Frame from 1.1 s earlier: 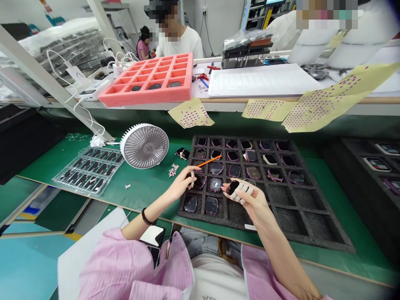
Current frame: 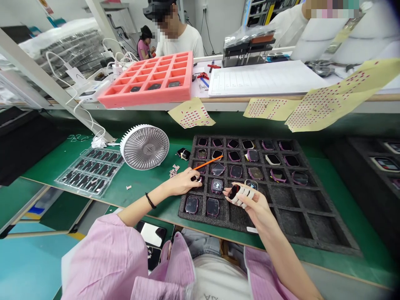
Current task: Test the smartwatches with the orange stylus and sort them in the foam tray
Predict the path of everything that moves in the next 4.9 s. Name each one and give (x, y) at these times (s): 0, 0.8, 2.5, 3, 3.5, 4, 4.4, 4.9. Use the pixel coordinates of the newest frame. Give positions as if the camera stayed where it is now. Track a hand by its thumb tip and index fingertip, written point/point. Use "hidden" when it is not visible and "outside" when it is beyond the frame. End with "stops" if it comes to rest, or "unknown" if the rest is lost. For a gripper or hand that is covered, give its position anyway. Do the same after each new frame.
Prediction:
bunch of silver smartwatches: (239, 193) (240, 194) hidden hidden hidden (238, 181) (259, 187) (304, 194)
silver smartwatch: (194, 178) (193, 178) (192, 177) (192, 177) (191, 177) (192, 176) (192, 177) (240, 208)
left hand: (194, 183)/(201, 187) (192, 182)/(198, 185) (193, 180)/(198, 183) (193, 180)/(198, 183) (193, 180)/(198, 183) (193, 180)/(198, 183) (194, 180)/(199, 182) (239, 218)/(251, 201)

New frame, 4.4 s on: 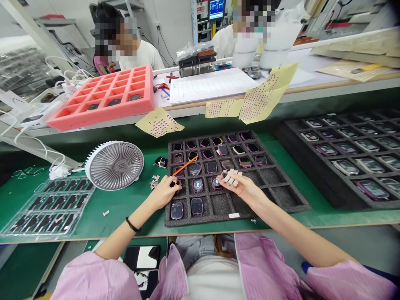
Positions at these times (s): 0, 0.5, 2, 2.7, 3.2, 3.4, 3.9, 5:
bunch of silver smartwatches: (231, 178) (264, 175) hidden hidden hidden hidden hidden hidden
silver smartwatch: (173, 184) (220, 201) (249, 203) (222, 206) (222, 206) (222, 206) hidden hidden
purple smartwatch: (177, 210) (177, 210) (177, 210) (177, 213) (184, 204) (197, 209) (194, 203) (194, 192)
purple smartwatch: (197, 206) (197, 206) (197, 206) (197, 206) (197, 206) (199, 211) (198, 201) (198, 192)
left hand: (175, 187)/(181, 188) (221, 211)/(228, 193) (248, 219)/(251, 203) (174, 219)/(179, 210) (186, 213)/(189, 198) (196, 217)/(202, 205) (199, 211)/(201, 195) (172, 184)/(175, 183)
right hand: (230, 173)/(227, 173) (262, 171)/(256, 170) (251, 192)/(242, 176) (220, 203)/(210, 192) (224, 201)/(214, 192) (224, 203)/(214, 194) (199, 202)/(194, 186) (195, 184)/(188, 180)

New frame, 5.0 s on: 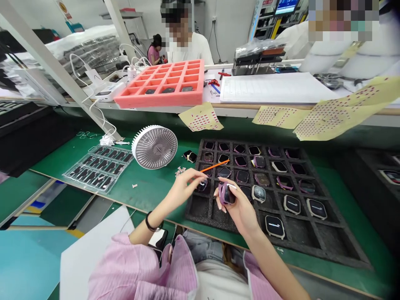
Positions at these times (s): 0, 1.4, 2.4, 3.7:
purple smartwatch: (224, 193) (226, 192) (225, 203) (231, 195)
left hand: (202, 178)/(204, 178) (193, 180)/(193, 180) (216, 208)/(220, 212) (224, 200)/(234, 184)
right hand: (229, 186)/(220, 180) (232, 186)/(232, 169) (225, 191)/(211, 178) (222, 192)/(238, 168)

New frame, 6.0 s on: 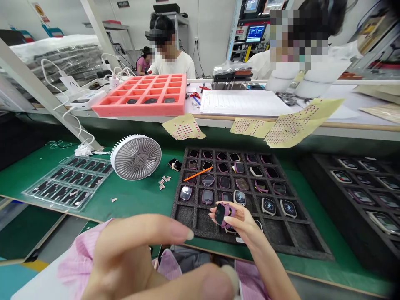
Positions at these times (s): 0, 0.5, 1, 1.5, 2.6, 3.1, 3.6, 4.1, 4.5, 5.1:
orange stylus: (198, 173) (198, 173) (198, 173) (198, 173) (204, 169) (199, 196) (205, 197) (205, 197) (197, 182) (170, 182)
purple smartwatch: (221, 213) (220, 215) (213, 220) (207, 226) (183, 213) stops
purple smartwatch: (228, 217) (228, 217) (228, 212) (214, 225) (209, 216) stops
purple smartwatch: (207, 197) (207, 197) (207, 197) (207, 197) (209, 198) (212, 192) (215, 193) (216, 194) (213, 192) (205, 188)
right hand: (224, 218)/(219, 205) (223, 219)/(218, 206) (221, 222)/(216, 207) (208, 231)/(203, 214) (207, 196)/(211, 195) (209, 187)/(210, 183) (214, 183)/(214, 179) (215, 181)/(211, 179) (212, 183)/(210, 180) (204, 188)/(203, 185)

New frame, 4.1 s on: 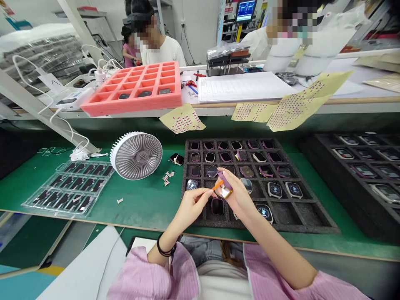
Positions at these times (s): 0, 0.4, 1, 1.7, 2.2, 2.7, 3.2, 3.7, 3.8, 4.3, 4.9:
orange stylus: (214, 188) (204, 175) (175, 178) (219, 188) (233, 191) (234, 192) (222, 183) (180, 174) (174, 177) (177, 180) (232, 191)
purple smartwatch: (224, 184) (221, 183) (212, 180) (215, 186) stops
silver smartwatch: (246, 186) (246, 186) (246, 186) (239, 180) (242, 189) (240, 194) (231, 189) (254, 182) (253, 186) hidden hidden
left hand: (213, 191)/(216, 199) (208, 180)/(208, 190) (178, 179)/(174, 189) (212, 190)/(215, 194) (230, 192)/(231, 205) (232, 191)/(230, 205) (227, 185)/(220, 193) (184, 177)/(182, 185) (176, 179)/(175, 185) (180, 181)/(179, 181) (226, 194)/(228, 204)
right hand: (222, 172)/(217, 170) (218, 174)/(215, 171) (210, 180)/(208, 176) (239, 178)/(242, 182) (239, 174)/(237, 180) (236, 174)/(233, 184) (229, 178)/(229, 184) (247, 176)/(250, 179) (248, 179)/(249, 183) (226, 184)/(232, 184) (237, 178)/(234, 179)

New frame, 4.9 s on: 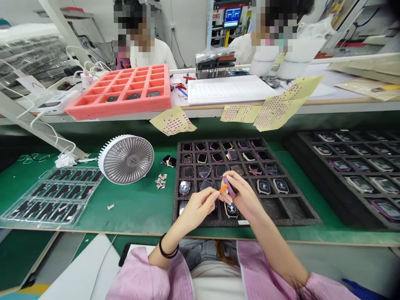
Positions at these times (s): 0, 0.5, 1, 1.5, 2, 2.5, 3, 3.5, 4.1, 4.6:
orange stylus: (221, 191) (222, 192) (221, 192) (223, 192) (188, 184) (161, 185) (164, 191) (165, 191) (187, 190) (188, 188)
left hand: (217, 194)/(220, 204) (220, 195)/(221, 207) (219, 193)/(221, 206) (220, 193)/(222, 206) (196, 185)/(190, 196) (165, 186)/(165, 187) (165, 192)/(169, 194) (165, 194)/(169, 195) (185, 191)/(190, 200) (187, 189)/(190, 199)

